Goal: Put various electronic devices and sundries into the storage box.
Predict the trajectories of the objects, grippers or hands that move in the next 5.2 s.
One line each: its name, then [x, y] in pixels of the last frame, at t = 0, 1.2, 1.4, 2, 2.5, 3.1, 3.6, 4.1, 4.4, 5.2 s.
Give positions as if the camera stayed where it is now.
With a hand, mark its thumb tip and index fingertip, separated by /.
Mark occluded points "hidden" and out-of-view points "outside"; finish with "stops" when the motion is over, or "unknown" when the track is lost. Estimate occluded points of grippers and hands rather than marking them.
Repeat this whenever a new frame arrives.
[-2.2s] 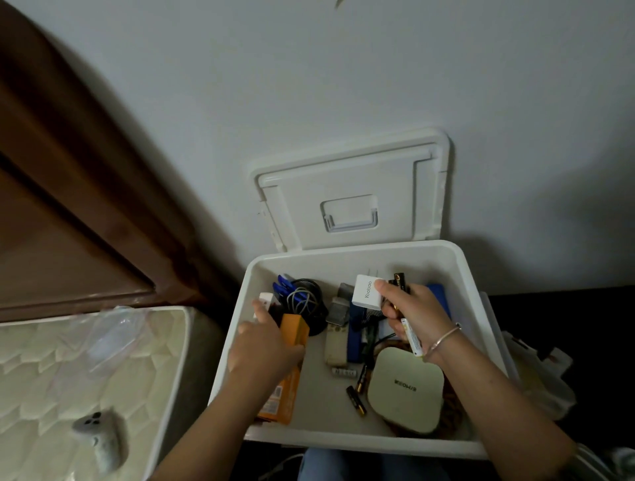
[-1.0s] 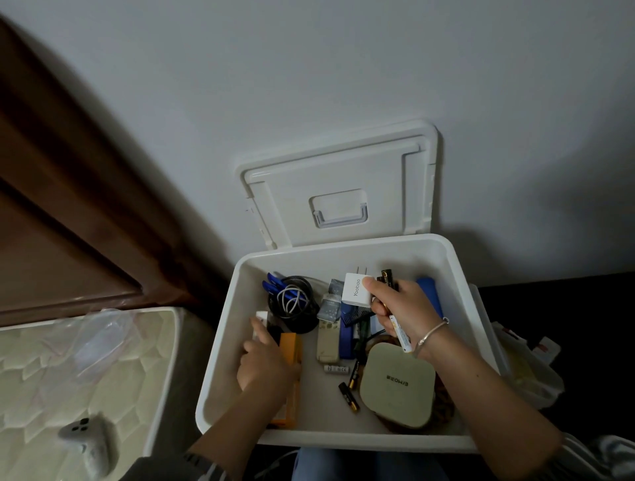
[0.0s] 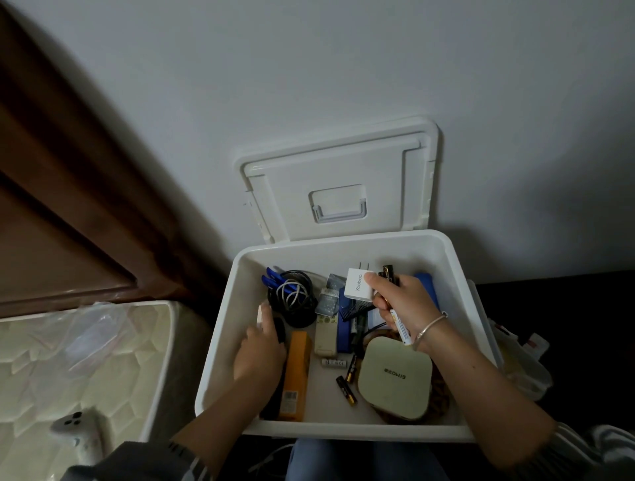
long orange box: [295, 376] [295, 376] [299, 376] [286, 377] [286, 366] stops
long white box: [258, 329] [254, 336] [250, 342] stops
long black box: [276, 365] [280, 368] [265, 352] stops
white plug charger: [359, 284] [359, 284] [359, 285] [358, 290] [347, 304] [312, 340] [304, 359] [333, 324] [372, 294] [381, 295]
bunch of batteries: [389, 279] [387, 279] [388, 279] [386, 283] [377, 297] [371, 328] [372, 311] [410, 278] [421, 271] [426, 267]
left hand: [282, 336]/[260, 297] [295, 337]/[281, 313] [314, 377]/[320, 351] [298, 385]/[300, 357] [320, 317]/[315, 301] [298, 319]/[315, 332] [302, 358]/[303, 348] [337, 314]/[329, 310] [372, 287]/[362, 290] [360, 330]/[349, 332]
right hand: [368, 274]/[362, 291] [368, 274]/[361, 292] [367, 275]/[362, 292] [364, 279]/[361, 296] [352, 293]/[347, 306] [340, 316]/[338, 333] [353, 298]/[356, 308] [395, 256]/[393, 271] [410, 248]/[406, 263] [415, 244]/[412, 258]

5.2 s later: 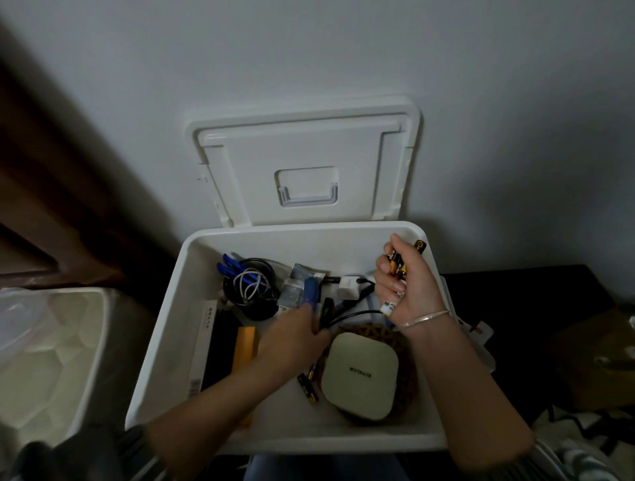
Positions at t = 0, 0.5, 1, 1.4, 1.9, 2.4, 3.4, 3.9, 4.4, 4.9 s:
bunch of batteries: [401, 263] [393, 264] [368, 269] [354, 290] [356, 293] [367, 301] stops
pale green square case: [360, 375] [367, 372] [260, 370] [164, 335] [126, 338] [120, 338] [208, 359] [271, 385] [281, 386] [281, 386]
white battery: [295, 360] [295, 360] [295, 360] [295, 360] [295, 360] [291, 361] [319, 349] [315, 346] hidden hidden
left hand: [325, 326]/[313, 328] [360, 373]/[342, 370] [250, 362]/[248, 366] [155, 346]/[157, 333] [111, 355]/[135, 333] [107, 357]/[135, 337] [212, 358]/[193, 365] [261, 394]/[250, 381] [276, 398]/[245, 387] [267, 369]/[267, 347]
right hand: [390, 236]/[388, 252] [384, 241]/[384, 257] [352, 272]/[360, 287] [350, 299]/[362, 297] [350, 308]/[356, 305] [278, 366]/[273, 347] [331, 402]/[323, 386] [328, 398]/[326, 384] [300, 368]/[302, 350] [312, 395]/[271, 348]

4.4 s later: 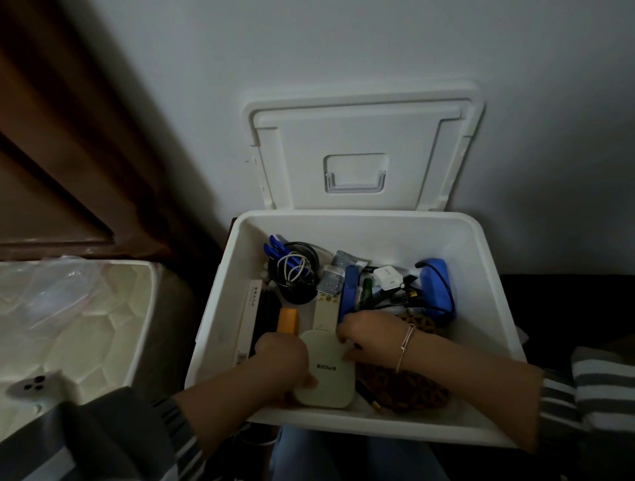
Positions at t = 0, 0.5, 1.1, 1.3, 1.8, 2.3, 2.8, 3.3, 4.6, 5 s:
white plug charger: [388, 278] [388, 278] [388, 278] [388, 278] [388, 278] [388, 278] [388, 278] hidden [302, 312] [307, 310]
pale green square case: [323, 368] [323, 368] [323, 370] [321, 373] [335, 374] stops
white plastic storage box: [357, 320] [357, 320] [357, 320] [357, 320] [349, 316] [348, 317] [347, 317] [342, 315] [356, 313] [353, 311]
left hand: [317, 380]/[285, 367] [308, 350]/[308, 330] [311, 377]/[311, 351] [318, 351]/[319, 340] [366, 341]/[359, 338] [390, 348]/[382, 344] [374, 291]/[366, 298] [393, 284]/[385, 263] [301, 285]/[299, 312] [305, 320]/[294, 307]
right hand: [342, 353]/[343, 336] [350, 381]/[312, 331] [352, 366]/[336, 346] [372, 314]/[360, 299] [455, 301]/[491, 251] [479, 300]/[497, 251] [480, 303]/[495, 249] [476, 303]/[495, 248] [473, 302]/[493, 248] [470, 299]/[492, 248]

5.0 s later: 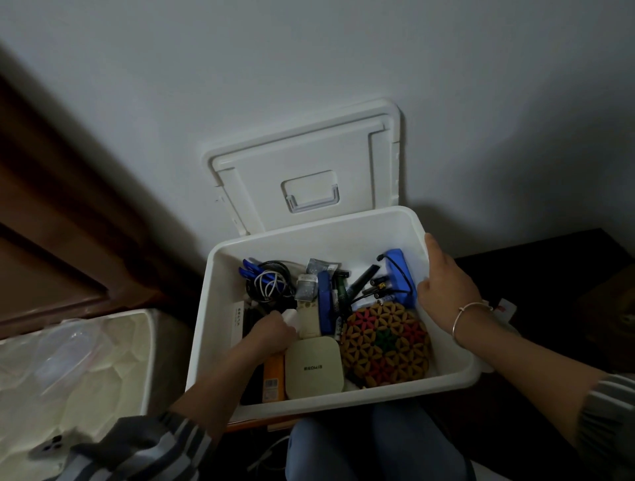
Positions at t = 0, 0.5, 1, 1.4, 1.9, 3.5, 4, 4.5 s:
black and gold battery: [361, 385] [361, 385] [361, 385] [361, 385] hidden hidden [356, 333] [356, 296]
left hand: [291, 329]/[281, 320] [287, 323]/[287, 323] [308, 313]/[303, 314] [350, 300]/[346, 308] [357, 255]/[368, 235] unknown

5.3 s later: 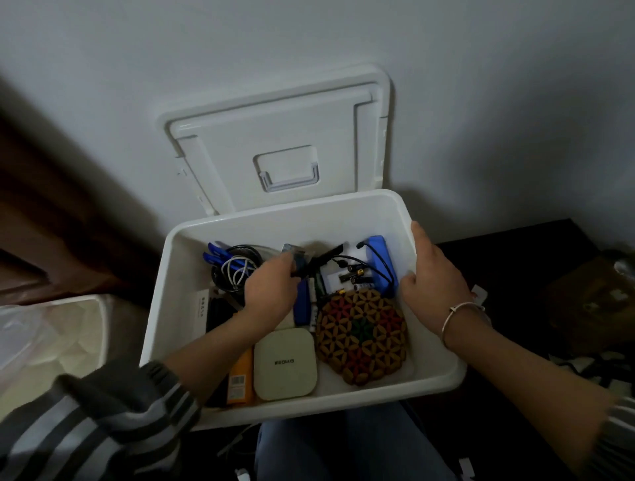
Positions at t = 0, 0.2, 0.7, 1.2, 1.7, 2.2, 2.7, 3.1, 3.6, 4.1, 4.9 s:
black pen: [317, 262] [290, 299] [319, 383] [328, 389] [324, 390] [324, 390] [324, 390] [324, 390] [324, 390] hidden hidden
small silver sachets: [294, 252] [294, 252] [294, 252] [294, 252] [294, 252] [294, 250] [295, 251] [305, 249] [318, 247] [276, 296] outside
left hand: [298, 274]/[292, 270] [263, 307]/[264, 305] [294, 379]/[297, 379] [294, 385]/[294, 389] [300, 295]/[289, 289] [282, 275]/[280, 254] [285, 275]/[273, 258] [291, 253]/[298, 237] [304, 251]/[312, 250] [265, 286]/[286, 280] outside
right hand: [409, 271]/[416, 216] [409, 271]/[415, 216] [408, 271]/[414, 218] [408, 272]/[412, 217] [407, 270]/[411, 217] [407, 270]/[412, 218] [406, 271]/[411, 219] [407, 270]/[411, 217] [407, 269]/[414, 216] [414, 257]/[414, 225] [317, 454]/[298, 477]

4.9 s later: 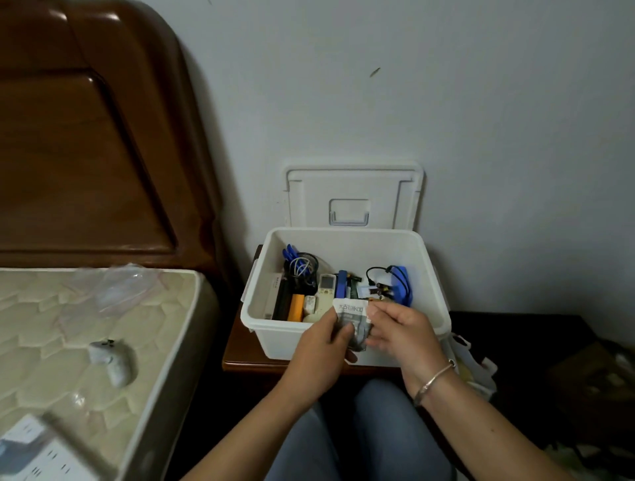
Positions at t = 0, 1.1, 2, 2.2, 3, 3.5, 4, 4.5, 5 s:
small silver sachets: [351, 321] [350, 262] [308, 266] [310, 266] [304, 298] stops
white plastic storage box: [344, 290] [344, 290] [344, 290] [344, 290] [344, 290] [344, 290] [344, 290] [345, 296] [343, 308]
light blue flat packet: hidden hidden hidden hidden hidden [362, 285] [367, 293] [367, 300] [364, 312]
left hand: [350, 324]/[359, 321] [297, 277]/[294, 274] [271, 271]/[254, 261] [271, 272]/[254, 261] [270, 276]/[254, 262] [270, 278]/[254, 263] [270, 280]/[254, 263] [261, 296]/[250, 271] [252, 308]/[242, 284]
right hand: [365, 306]/[357, 306] [358, 276]/[357, 275] [318, 279]/[317, 285] [323, 280]/[323, 285] [341, 291]/[338, 281] [356, 292]/[360, 278] [366, 301]/[370, 291] [365, 310]/[369, 295] [367, 319]/[362, 304]

